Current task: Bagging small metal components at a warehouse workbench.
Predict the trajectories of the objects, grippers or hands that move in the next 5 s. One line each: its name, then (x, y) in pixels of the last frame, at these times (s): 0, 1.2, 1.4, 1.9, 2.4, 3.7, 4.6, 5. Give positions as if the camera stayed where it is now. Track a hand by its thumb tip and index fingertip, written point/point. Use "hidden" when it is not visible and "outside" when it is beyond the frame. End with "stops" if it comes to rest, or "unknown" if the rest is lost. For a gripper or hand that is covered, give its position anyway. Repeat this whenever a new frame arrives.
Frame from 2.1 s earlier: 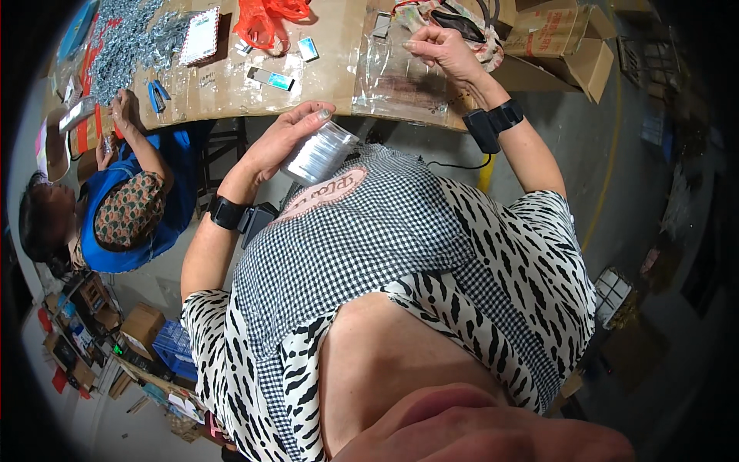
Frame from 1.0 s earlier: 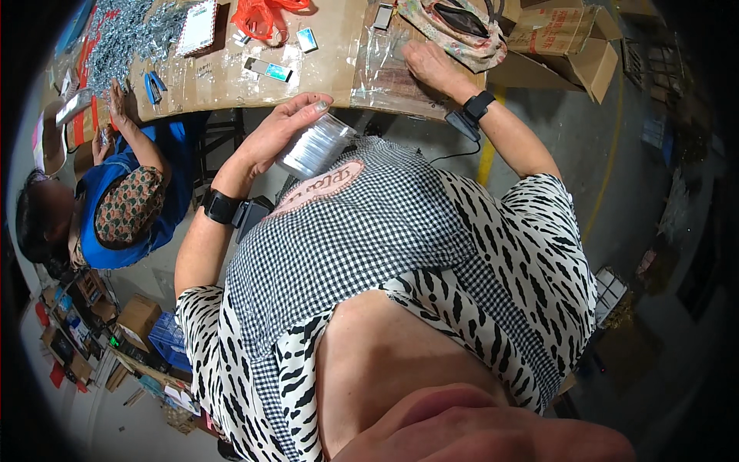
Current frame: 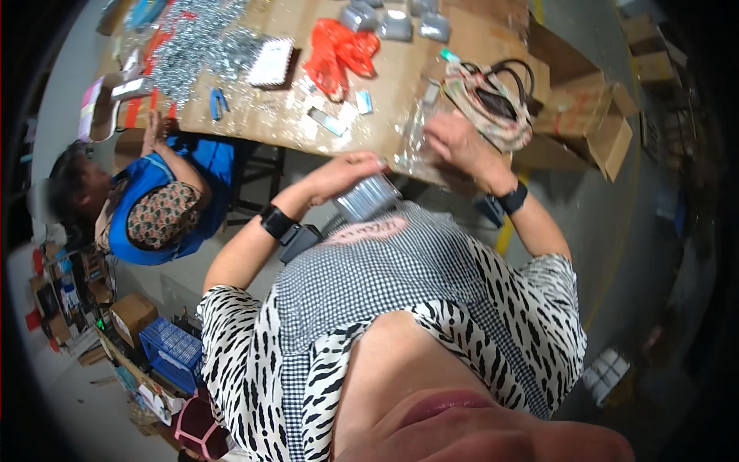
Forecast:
stack of clear plastic blister trays: (366, 196) (372, 208) (362, 215) (354, 220) (356, 226) (369, 211) (417, 184) (416, 185)
left hand: (380, 164)/(386, 171) (376, 161)/(387, 180) (368, 167)/(379, 188) (359, 176)/(371, 195) (362, 180)/(373, 201) (374, 167)/(383, 186) (426, 149)/(433, 151) (418, 152)/(429, 161)
right hand: (432, 138)/(430, 131) (469, 128)/(471, 131) (469, 131)/(468, 129) (466, 126)/(469, 124) (483, 116)/(488, 114) (489, 114)/(492, 112) (447, 144)/(442, 147) (449, 140)/(444, 141)

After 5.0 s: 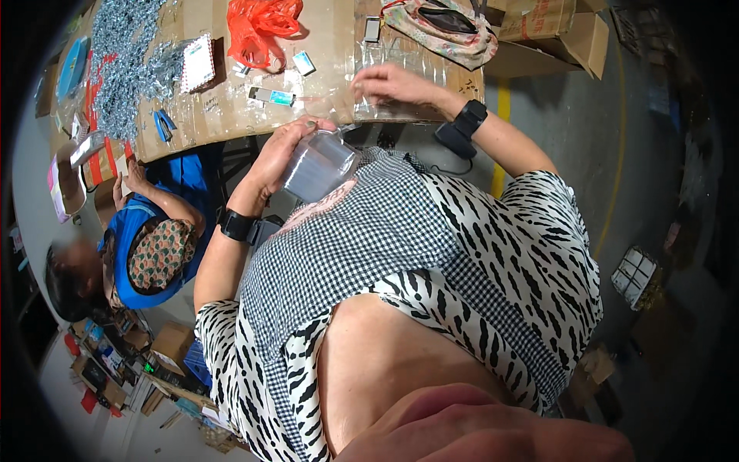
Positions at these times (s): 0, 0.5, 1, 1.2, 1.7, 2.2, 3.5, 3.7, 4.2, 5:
stack of clear plastic blister trays: (319, 165) (314, 164) (308, 170) (311, 167) (314, 168) (299, 173) (287, 173) (288, 177) (289, 180) (300, 178)
clear plastic blister tray: hidden hidden (328, 128) (333, 122) (395, 59) hidden hidden hidden hidden hidden
left hand: (307, 126)/(330, 129) (306, 124)/(327, 129) (298, 130)/(321, 133) (303, 128)/(325, 132) (306, 128)/(329, 134) (293, 133)/(313, 139) (286, 159)/(298, 128) (284, 159)/(295, 129) (291, 165)/(302, 136) (307, 155)/(314, 136)
right hand: (359, 89)/(357, 91) (401, 56)/(406, 51) (342, 112)/(332, 121) (346, 109)/(337, 113) (401, 60)/(405, 57) (316, 122)/(291, 111) (379, 68)/(381, 62) (309, 128)/(308, 122) (305, 158)/(306, 162) (317, 161)/(321, 162)

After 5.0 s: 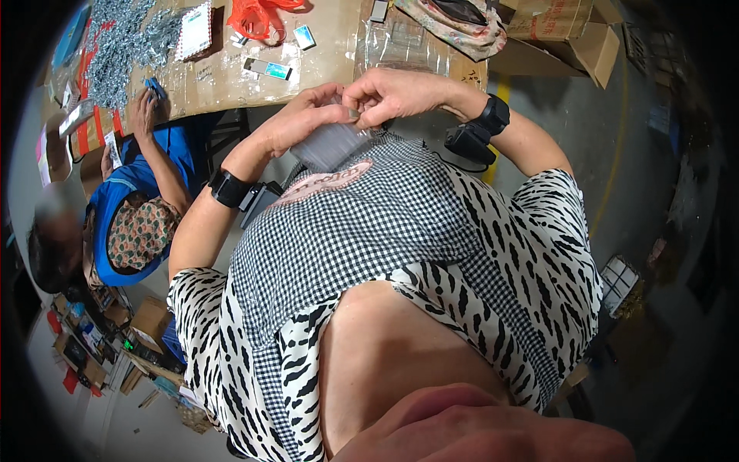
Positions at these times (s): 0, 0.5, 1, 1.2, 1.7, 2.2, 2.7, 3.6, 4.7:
clear plastic blister tray: (352, 121) (404, 32) (413, 43) hidden hidden hidden hidden hidden hidden
clear plastic blister tray: hidden hidden hidden hidden hidden (334, 121) (412, 32) (399, 42) (399, 42)
left hand: (350, 113)/(351, 96) (339, 107)/(354, 97) (339, 108)/(350, 94) (334, 128)/(346, 95) (330, 131)/(344, 95) (335, 110)/(342, 97) (334, 106)/(348, 95) (330, 135)/(343, 94) (336, 118)/(344, 98)
right hand: (359, 123)/(361, 125) (410, 32)/(410, 37) (413, 42)/(419, 38) (367, 76)/(365, 70) (346, 126)/(344, 127) (340, 122)/(344, 127) (416, 27)/(423, 28) (342, 129)/(340, 131) (341, 116)/(347, 125)

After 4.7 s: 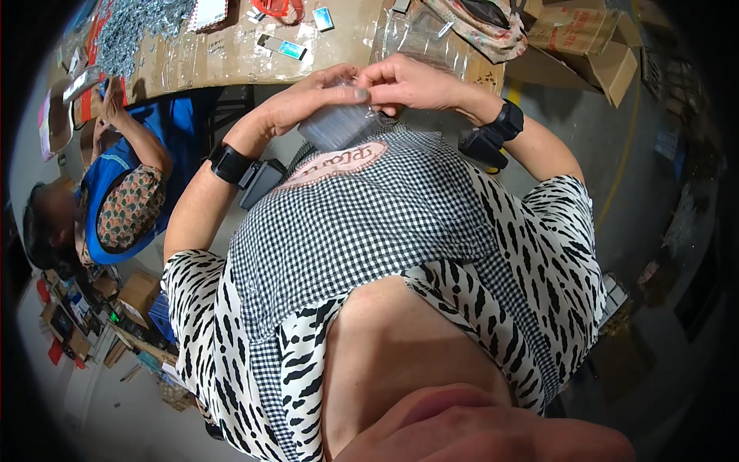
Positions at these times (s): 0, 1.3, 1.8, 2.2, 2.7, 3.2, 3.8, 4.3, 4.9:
clear plastic blister tray: hidden hidden hidden hidden (375, 97) (427, 24) (429, 28) (429, 28) hidden
left hand: (358, 98)/(363, 79) (350, 87)/(360, 78) (356, 87)/(358, 82) (359, 92)/(363, 83) (364, 94)/(371, 81) (353, 92)/(363, 78) (355, 79)/(359, 77) (355, 82)/(357, 79) (350, 93)/(358, 77)
right hand: (362, 98)/(367, 108) (425, 32)/(431, 31) (361, 110)/(365, 116) (367, 104)/(368, 115) (376, 94)/(376, 103) (433, 27)/(435, 25) (358, 105)/(365, 107) (364, 100)/(364, 111) (424, 30)/(426, 33)

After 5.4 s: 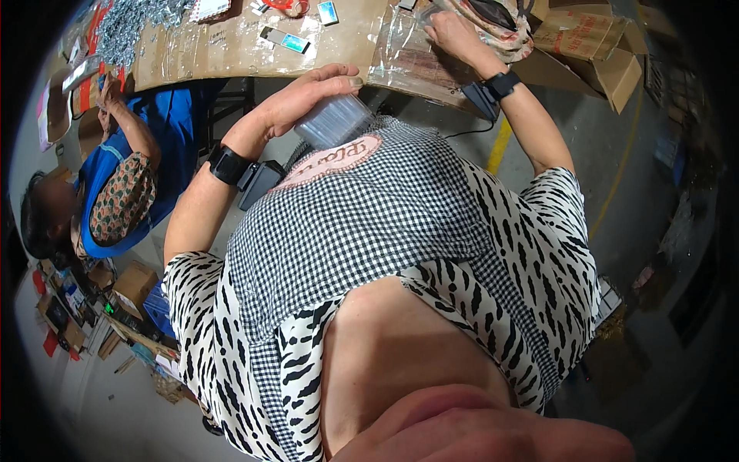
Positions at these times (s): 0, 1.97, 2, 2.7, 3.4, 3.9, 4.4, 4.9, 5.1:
left hand: (351, 84)/(355, 76) (345, 66)/(355, 73) (343, 66)/(353, 73) (360, 82)/(359, 71) (356, 90)/(362, 67) (351, 76)/(355, 66) (345, 76)/(351, 69) (353, 92)/(355, 69) (348, 93)/(354, 72)
right hand: (431, 26)/(438, 27) (396, 48)/(400, 53) (377, 62)/(377, 72) (363, 100)/(362, 108) (438, 22)/(442, 21) (370, 81)/(371, 85) (356, 103)/(359, 113) (357, 107)/(358, 114) (364, 95)/(370, 102)

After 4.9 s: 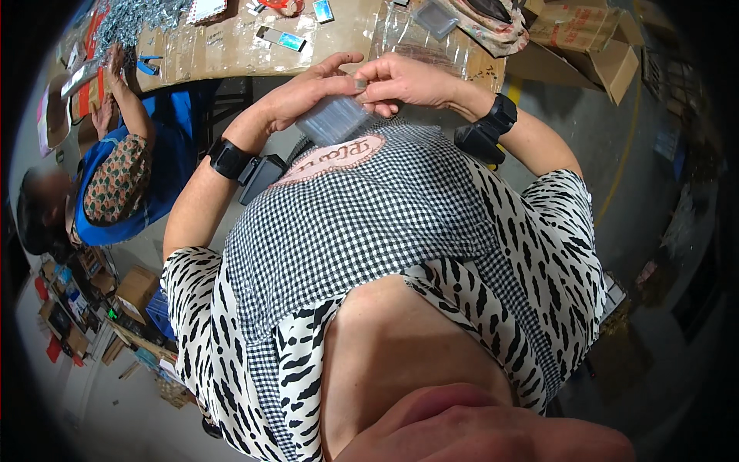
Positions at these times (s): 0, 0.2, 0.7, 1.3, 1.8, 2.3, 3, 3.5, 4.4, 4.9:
clear plastic blister tray: hidden (368, 89) (446, 16) (445, 18) (445, 18) (445, 18) hidden hidden hidden hidden
clear plastic blister tray: hidden hidden hidden hidden hidden (371, 87) (439, 14) (441, 19) (441, 19) hidden
clear plastic blister tray: hidden hidden hidden hidden hidden hidden hidden hidden (370, 90) (435, 16)
right hand: (361, 100)/(362, 108) (369, 87)/(374, 95) (452, 16)/(452, 5) (374, 80)/(375, 84) (365, 97)/(359, 105) (375, 78)/(382, 82) (439, 21)/(445, 21) (354, 102)/(365, 109) (373, 93)/(375, 99) (437, 25)/(444, 24)

